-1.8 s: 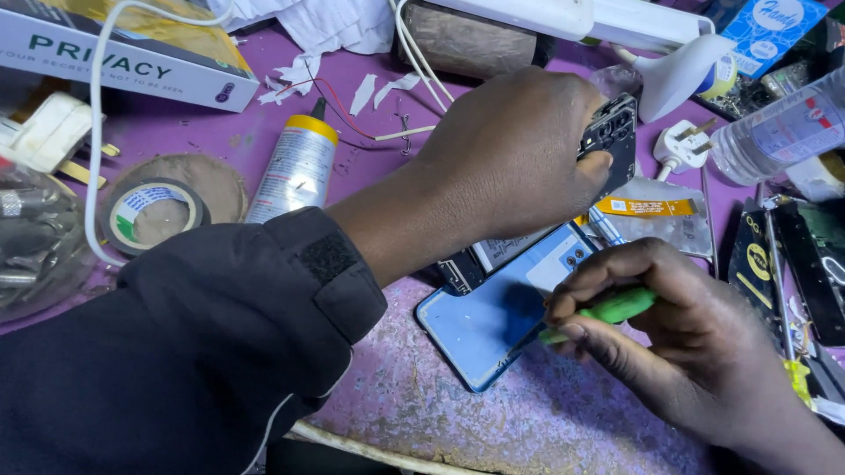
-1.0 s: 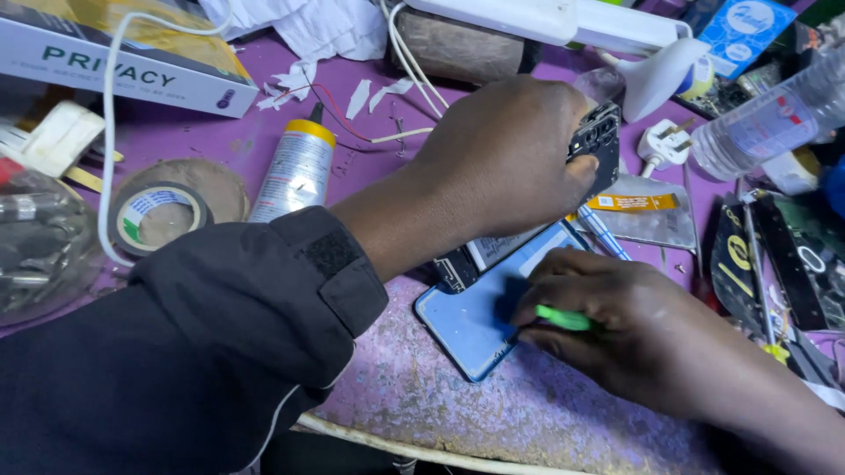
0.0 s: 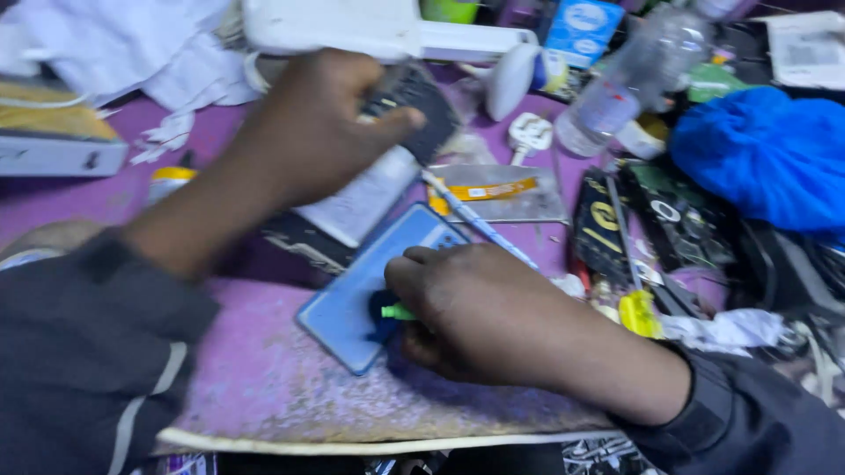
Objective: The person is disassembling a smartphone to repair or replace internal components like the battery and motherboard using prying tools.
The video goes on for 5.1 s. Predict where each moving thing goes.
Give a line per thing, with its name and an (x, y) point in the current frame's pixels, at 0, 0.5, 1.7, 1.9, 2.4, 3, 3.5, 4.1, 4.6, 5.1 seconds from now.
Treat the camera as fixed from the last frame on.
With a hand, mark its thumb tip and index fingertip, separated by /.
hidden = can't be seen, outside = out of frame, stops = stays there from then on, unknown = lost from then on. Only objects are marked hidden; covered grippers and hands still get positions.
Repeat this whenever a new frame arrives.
opened smartphone body with exposed battery: (363, 185) (466, 184) (550, 382) (551, 386) (549, 390) (549, 404) (546, 401) (544, 397) (541, 399) (548, 404)
green-handled screwdriver: (397, 313) outside (658, 320) (650, 320) (638, 326) (613, 330) (604, 327) (590, 330) (578, 307) (582, 300)
left hand: (418, 117)/(376, 131) (537, 95)/(493, 138) (545, 352)/(533, 354) (546, 357)/(526, 364) (546, 353)/(553, 336) (558, 343)/(534, 364) (542, 342)/(508, 362) (542, 336)/(508, 357) (524, 320)/(519, 335) (517, 322)/(516, 339)
right hand: (414, 340)/(417, 308) (834, 302)/(808, 313) (612, 314)/(612, 316) (603, 313)/(604, 314) (594, 316)/(597, 312) (570, 323)/(574, 316) (560, 326)/(567, 326) (556, 331)/(553, 318) (536, 323)/(536, 314) (533, 323)/(528, 311)

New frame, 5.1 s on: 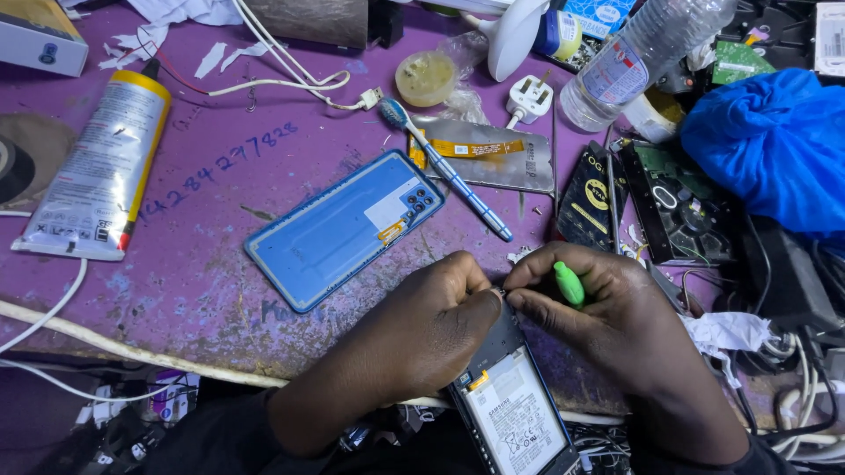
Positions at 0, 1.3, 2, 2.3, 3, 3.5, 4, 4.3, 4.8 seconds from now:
green-handled screwdriver: (569, 285) (628, 264) (595, 258) (588, 256) (576, 262) (578, 265) (572, 267) (574, 271) (578, 271)
left hand: (489, 296)/(486, 315) (495, 298)/(526, 305) stops
right hand: (510, 303)/(507, 289) (610, 297)/(681, 241) (576, 291)/(639, 237) (572, 289)/(630, 237) (556, 303)/(607, 243) (568, 298)/(605, 242) (536, 296)/(572, 255) (547, 305)/(559, 256) (592, 296)/(592, 255)

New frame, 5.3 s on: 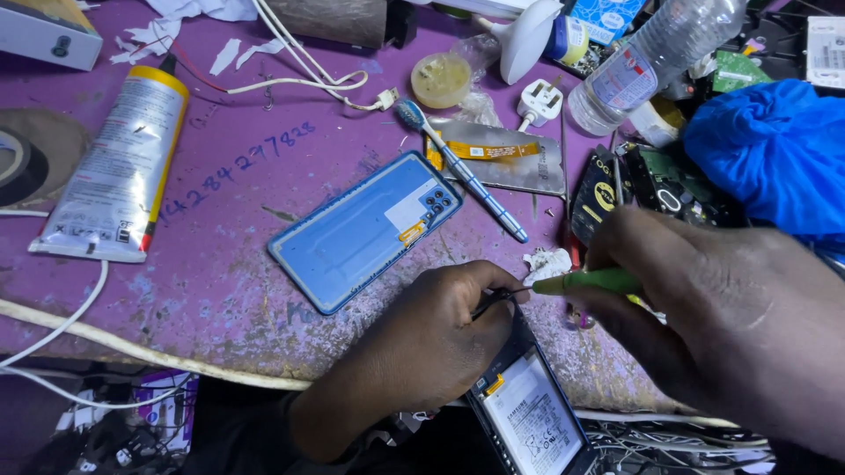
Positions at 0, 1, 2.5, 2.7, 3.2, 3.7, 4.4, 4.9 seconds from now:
opened smartphone body with exposed battery: (524, 389) (525, 401) (501, 377) (503, 376) (532, 408) (535, 401) (513, 397) (518, 402)
green-handled screwdriver: (588, 281) (594, 282) (596, 285) (599, 281) (463, 251) (376, 276) (363, 277) (634, 209)
left hand: (514, 301)/(530, 310) (522, 309)/(532, 317) (513, 326)/(517, 332) (517, 340)/(499, 317) (509, 421)/(524, 387) (509, 442)/(566, 389) (500, 430)/(512, 411) (521, 365)/(500, 372)
right hand: (577, 310)/(603, 268) (584, 308)/(606, 254) (547, 282)/(550, 311) (550, 279)/(558, 320) (411, 273)/(397, 273) (350, 312)/(352, 307) (353, 314)/(356, 302) (554, 231)/(558, 222)

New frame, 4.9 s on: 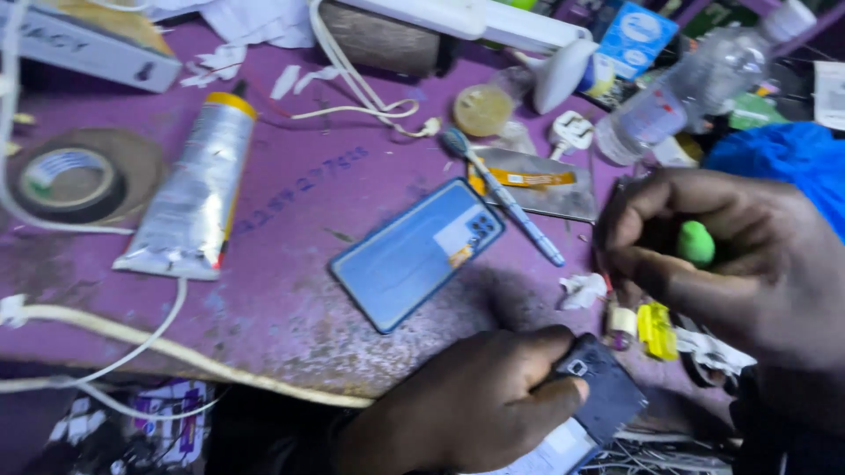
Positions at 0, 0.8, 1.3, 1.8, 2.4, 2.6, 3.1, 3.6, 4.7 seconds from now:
opened smartphone body with exposed battery: (578, 422) (568, 419) (563, 419) (567, 423) (566, 417) (573, 416) (571, 407) (571, 403) (567, 392)
green-handled screwdriver: (695, 244) (656, 322) (652, 316) (647, 306) (632, 292) (633, 295) (636, 294) (638, 310) (609, 269)
left hand: (584, 387)/(555, 392) (584, 374)/(558, 374) (581, 369)/(569, 365) (581, 373)/(556, 373) (578, 331)/(543, 374) (570, 330)/(531, 369) (563, 319)/(530, 358) (559, 316)/(528, 353) (557, 311)/(532, 355)
right hand: (614, 260)/(618, 253) (593, 336)/(589, 326) (594, 335)/(592, 329) (587, 334)/(583, 332) (579, 330)/(581, 326) (577, 334)/(578, 327) (575, 320)/(572, 315) (582, 320)/(572, 308) (563, 314)/(557, 303)

